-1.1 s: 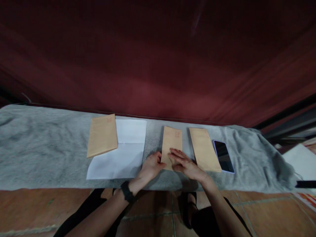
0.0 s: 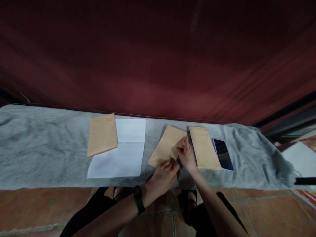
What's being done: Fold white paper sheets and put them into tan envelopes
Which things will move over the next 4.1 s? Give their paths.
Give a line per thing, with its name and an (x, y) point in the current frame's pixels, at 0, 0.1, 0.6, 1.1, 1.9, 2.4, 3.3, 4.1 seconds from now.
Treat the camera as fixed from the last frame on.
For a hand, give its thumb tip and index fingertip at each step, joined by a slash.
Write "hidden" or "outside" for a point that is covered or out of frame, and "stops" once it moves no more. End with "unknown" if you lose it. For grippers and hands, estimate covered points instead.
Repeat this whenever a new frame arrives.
tan envelope: (168, 147) (167, 148) (166, 148) (165, 150) (167, 150) (168, 151) (185, 130) (205, 145)
left hand: (173, 173)/(178, 169) (175, 169)/(178, 164) (176, 170)/(173, 154) (177, 185)/(175, 164) (153, 158)/(160, 153) (154, 154)/(156, 151) (178, 148)/(176, 147) (159, 145)/(162, 144)
right hand: (178, 148)/(184, 136) (177, 148)/(181, 136) (166, 145)/(164, 138) (167, 137)/(169, 130) (160, 159)/(155, 152) (169, 167)/(163, 168) (192, 150)/(191, 154) (211, 161)/(208, 165)

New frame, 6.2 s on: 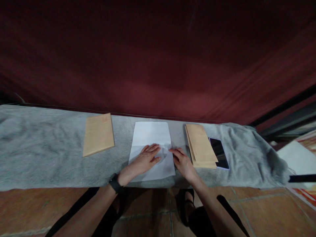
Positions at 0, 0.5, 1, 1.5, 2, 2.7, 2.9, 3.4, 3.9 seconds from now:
white paper sheet: (152, 149) (155, 141) (156, 146) (156, 148) stops
left hand: (159, 159)/(162, 151) (137, 152)/(144, 147) (141, 149)/(142, 146) (137, 151)/(136, 143) (161, 156)/(164, 144) (153, 144)/(144, 134) (152, 144)/(143, 134) (159, 150)/(158, 140) (162, 155)/(163, 144)
right hand: (174, 159)/(168, 152) (177, 150)/(175, 153) (175, 149)/(174, 143) (175, 151)/(174, 143) (159, 147)/(157, 140) (163, 143)/(166, 134) (165, 143)/(170, 135) (167, 144)/(172, 135) (164, 146)/(165, 139)

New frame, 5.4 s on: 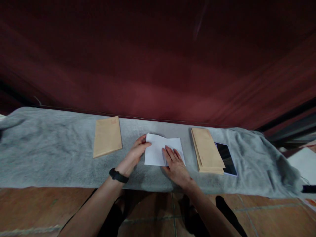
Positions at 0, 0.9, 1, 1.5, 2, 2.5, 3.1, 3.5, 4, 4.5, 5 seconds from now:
white paper sheet: (163, 151) (165, 150) (165, 151) (171, 146) (171, 149) (171, 149) (170, 149) (170, 149) (172, 145) (172, 147) (171, 161)
left hand: (153, 143)/(151, 136) (156, 154)/(155, 145) (156, 153)/(154, 146) (160, 146)/(157, 145) (167, 152)/(170, 144) (169, 150)/(167, 140) (163, 152)/(161, 140) (168, 160)/(169, 149) (165, 153)/(171, 150) (168, 152)/(166, 147) (160, 149)/(161, 150)
right hand: (163, 165)/(163, 150) (179, 159)/(174, 148) (177, 160)/(173, 152) (177, 152)/(178, 148) (176, 154)/(176, 143) (173, 154)/(178, 144) (178, 157)/(182, 146) (180, 156)/(181, 146) (182, 151)/(183, 142) (178, 150)/(176, 148) (176, 155)/(173, 151)

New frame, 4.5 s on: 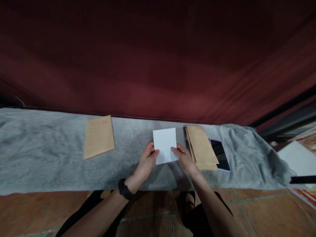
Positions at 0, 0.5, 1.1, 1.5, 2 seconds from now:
white paper sheet: (165, 145) (165, 160) (165, 160) (165, 156) (163, 155)
tan envelope: (99, 137) (99, 137) (99, 137) (99, 137) (108, 136)
left hand: (161, 151)/(160, 146) (154, 149)/(155, 149) (159, 153)/(163, 145) (123, 148)/(120, 144) (124, 151)/(125, 151)
right hand: (172, 149)/(170, 147) (170, 153)/(168, 150) (172, 153)/(170, 152) (177, 150)/(172, 148) (168, 151)/(164, 145)

